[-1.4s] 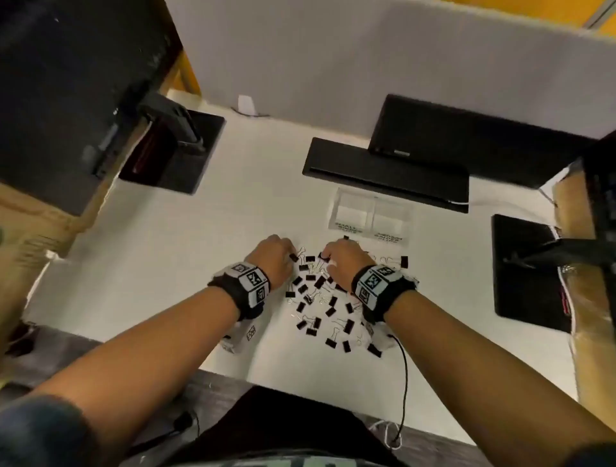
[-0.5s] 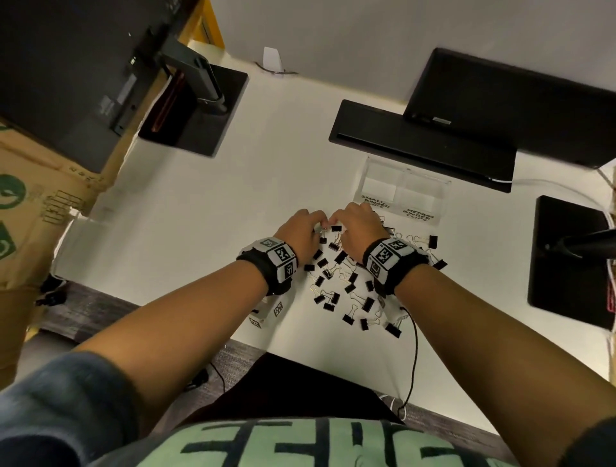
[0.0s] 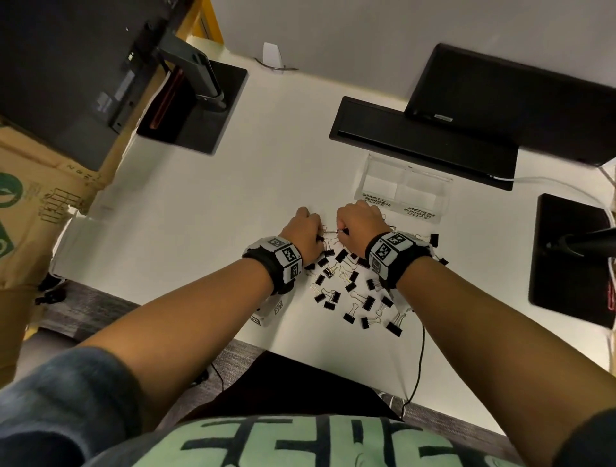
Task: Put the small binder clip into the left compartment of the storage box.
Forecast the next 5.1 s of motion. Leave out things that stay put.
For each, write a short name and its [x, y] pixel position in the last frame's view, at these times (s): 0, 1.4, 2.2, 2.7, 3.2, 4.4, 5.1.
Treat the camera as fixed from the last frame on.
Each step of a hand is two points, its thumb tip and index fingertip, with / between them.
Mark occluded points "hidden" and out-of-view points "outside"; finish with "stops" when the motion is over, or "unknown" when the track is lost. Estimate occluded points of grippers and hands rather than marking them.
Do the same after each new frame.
small black binder clip: [320, 238] [384, 193] [387, 193] hidden hidden hidden hidden
small black binder clip: [345, 231] [361, 226] [378, 233] [385, 209] [381, 182] stops
small black binder clip: hidden hidden [329, 254] [326, 256] [338, 241] hidden hidden
small black binder clip: hidden hidden hidden hidden [385, 219] [409, 195] hidden
left hand: [318, 239]/[318, 231] [365, 184]/[370, 181] [329, 256]/[333, 252] [326, 245]/[335, 243] [329, 241]/[343, 235] [353, 241]/[369, 212] [357, 206]/[363, 198]
right hand: [343, 228]/[340, 225] [363, 228]/[365, 222] [376, 237]/[371, 228] [383, 207]/[380, 200] [395, 175]/[385, 165] [411, 195]/[407, 188] [387, 229]/[378, 224]

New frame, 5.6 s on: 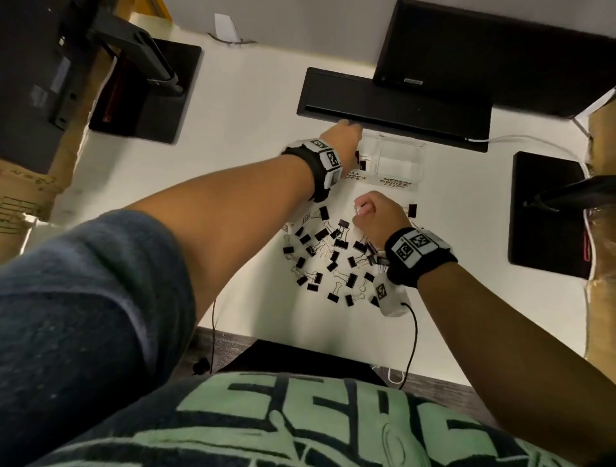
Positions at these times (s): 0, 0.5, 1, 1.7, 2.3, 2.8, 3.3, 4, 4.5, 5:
small black binder clip: hidden [343, 223] [354, 217] [362, 149] hidden hidden hidden hidden hidden hidden
small black binder clip: hidden [300, 230] [296, 230] [306, 234] [341, 150] [360, 155] hidden hidden hidden hidden
small black binder clip: hidden hidden hidden hidden [333, 230] [340, 225] [354, 218] hidden hidden hidden
small black binder clip: hidden hidden hidden hidden [311, 250] [311, 250] [311, 250] [297, 240] [296, 259] [299, 245]
left hand: [350, 152]/[355, 136] [296, 232]/[309, 224] [297, 235]/[299, 225] [305, 238]/[311, 225] [345, 153]/[345, 144] [359, 152]/[360, 143] [307, 249]/[318, 241] [301, 246]/[305, 238] [296, 260]/[309, 253] [300, 251]/[303, 245]
right hand: [359, 216]/[357, 205] [347, 223]/[339, 217] [346, 223]/[351, 217] [361, 151]/[359, 142] [334, 230]/[333, 223] [342, 227]/[335, 214] [362, 212]/[345, 219] [329, 255]/[333, 252] [340, 245]/[332, 239] [337, 244]/[337, 239]

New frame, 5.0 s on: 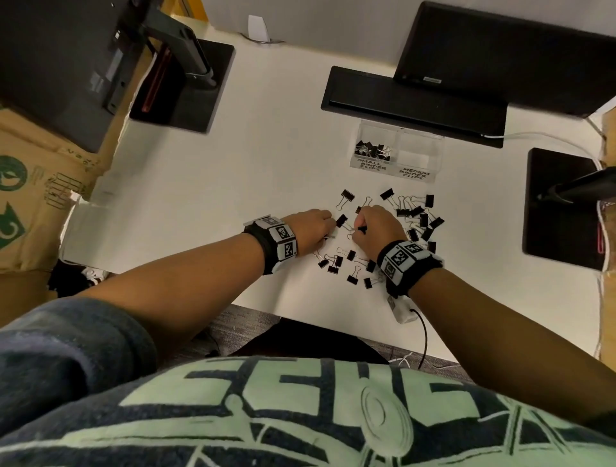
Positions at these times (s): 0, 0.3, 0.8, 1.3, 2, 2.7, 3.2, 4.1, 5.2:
small black binder clip: [321, 229] [323, 220] [351, 145] [380, 136] hidden hidden hidden hidden hidden
small black binder clip: [362, 229] [390, 173] hidden hidden hidden hidden hidden hidden hidden
small black binder clip: [351, 255] [351, 255] [351, 255] [351, 255] [356, 238] hidden hidden hidden hidden
small black binder clip: [339, 261] [339, 261] [339, 261] [339, 261] [339, 261] [343, 251] [380, 183] hidden hidden
small black binder clip: [323, 263] [323, 263] [323, 263] [323, 263] [323, 263] [323, 263] [323, 259] [381, 137] hidden
small black binder clip: [333, 270] [333, 270] [333, 270] [333, 270] [333, 270] [333, 270] [333, 270] [333, 270] [342, 250]
left hand: [322, 235]/[325, 230] [326, 222]/[331, 220] [355, 148]/[356, 146] [380, 134]/[387, 130] [307, 231]/[321, 227] [325, 238]/[322, 239] [321, 264]/[326, 253] [384, 138]/[377, 130] [346, 255]/[339, 246]
right hand: [358, 229]/[357, 225] [375, 175]/[375, 171] [390, 140]/[384, 128] [362, 238]/[355, 234] [357, 227]/[345, 234] [342, 254]/[347, 247] [374, 187]/[372, 182] [396, 202]/[381, 204] [391, 225]/[382, 216]

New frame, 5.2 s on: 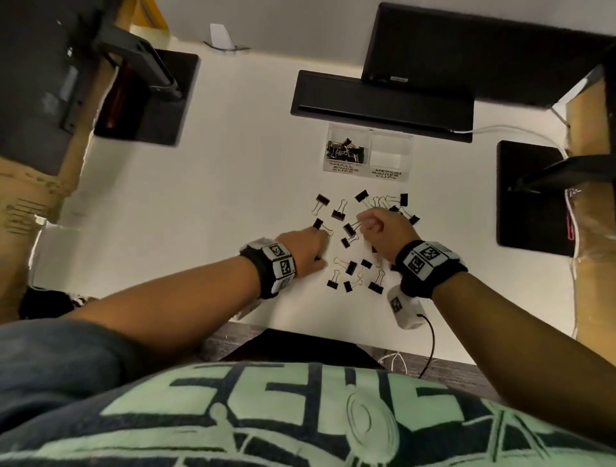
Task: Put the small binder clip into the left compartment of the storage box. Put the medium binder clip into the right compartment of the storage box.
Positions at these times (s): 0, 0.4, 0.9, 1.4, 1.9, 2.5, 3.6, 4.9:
small black binder clip: [317, 257] [314, 249] [348, 151] [352, 140] hidden hidden hidden hidden
small black binder clip: [346, 243] [345, 241] [354, 239] [387, 166] [347, 139] hidden hidden hidden
small black binder clip: [347, 286] [347, 286] [347, 286] [347, 286] [347, 286] [347, 286] [347, 286] [336, 268]
small black binder clip: [366, 264] [366, 264] [366, 264] [366, 264] [366, 264] [367, 264] [440, 236] hidden
left hand: [324, 260]/[316, 251] [321, 251]/[317, 243] [349, 149]/[351, 147] [341, 145]/[350, 137] [352, 259]/[359, 253] [333, 289]/[337, 275] [333, 275]/[346, 261] [338, 272]/[338, 261]
right hand: [367, 227]/[357, 219] [346, 246]/[344, 237] [352, 243]/[353, 234] [393, 162]/[382, 168] [357, 138]/[342, 131] [369, 269]/[357, 261] [440, 233]/[437, 227] [392, 160]/[381, 157]

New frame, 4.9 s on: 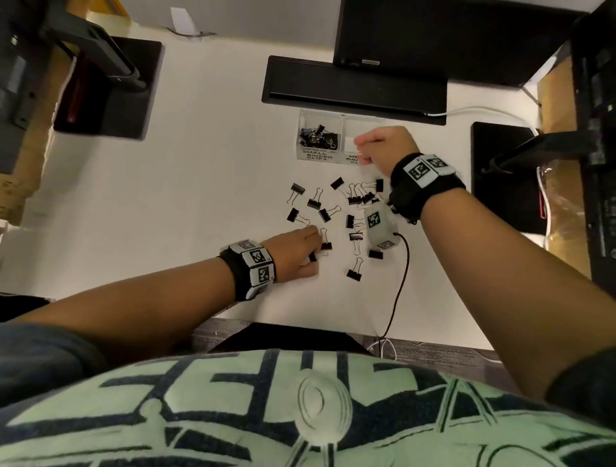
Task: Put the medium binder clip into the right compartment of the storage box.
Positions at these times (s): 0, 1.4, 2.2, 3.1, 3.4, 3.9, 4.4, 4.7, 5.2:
medium black binder clip: [337, 184] hidden [353, 183] [348, 192] [347, 189] [366, 122] [359, 137] stops
medium black binder clip: [379, 185] [379, 185] [379, 184] [391, 148] [371, 134] [370, 137] [370, 141] stops
left hand: [315, 261]/[315, 250] [346, 167]/[354, 164] [349, 190]/[360, 175] [338, 199]/[339, 191] [336, 195]/[335, 188] [366, 133]/[365, 127] [360, 141]/[364, 128] [357, 218]/[362, 205] [347, 228]/[347, 216]
right hand: [363, 145]/[353, 142] [382, 195]/[377, 174] [390, 192]/[368, 175] [384, 154]/[375, 144] [377, 138]/[360, 130] [398, 168]/[385, 166] [396, 209]/[388, 197] [395, 210]/[391, 206] [383, 225]/[378, 213]

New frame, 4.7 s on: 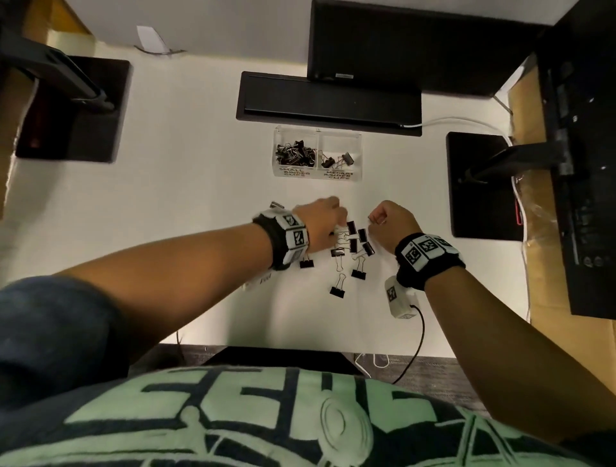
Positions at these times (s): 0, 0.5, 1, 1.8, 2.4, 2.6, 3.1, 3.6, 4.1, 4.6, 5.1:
medium black binder clip: [362, 235] [361, 233] [362, 176] hidden hidden hidden hidden hidden hidden hidden hidden
medium black binder clip: [336, 236] [330, 240] [300, 212] [277, 206] [277, 209] hidden hidden hidden hidden hidden hidden
medium black binder clip: hidden hidden [345, 222] [291, 219] [307, 190] [335, 157] [337, 158] hidden hidden hidden hidden
medium black binder clip: hidden hidden hidden hidden hidden [345, 222] [346, 222] [348, 222] [365, 214] hidden hidden
medium black binder clip: hidden hidden hidden hidden hidden [345, 236] [345, 236] [345, 236] [345, 236] [345, 231] [346, 147]
medium black binder clip: [306, 232] [306, 232] [306, 232] [306, 232] [306, 232] [306, 232] [306, 232] [306, 232] [301, 225] [296, 219] [277, 235]
left hand: [337, 234]/[342, 220] [328, 244]/[328, 232] [297, 209]/[304, 208] [273, 211]/[274, 201] [272, 211]/[268, 201] [271, 214]/[274, 201] [321, 177]/[321, 174] [346, 144]/[340, 133] [318, 223]/[317, 214] [297, 224]/[289, 219] [275, 234]/[269, 223]
right hand: [376, 224]/[372, 220] [364, 240]/[359, 228] [360, 179]/[365, 171] [296, 213]/[291, 204] [306, 191]/[305, 184] [336, 158]/[334, 151] [344, 212]/[338, 203] [343, 225]/[345, 216] [352, 219]/[351, 217] [342, 238]/[341, 227] [342, 149]/[338, 141]

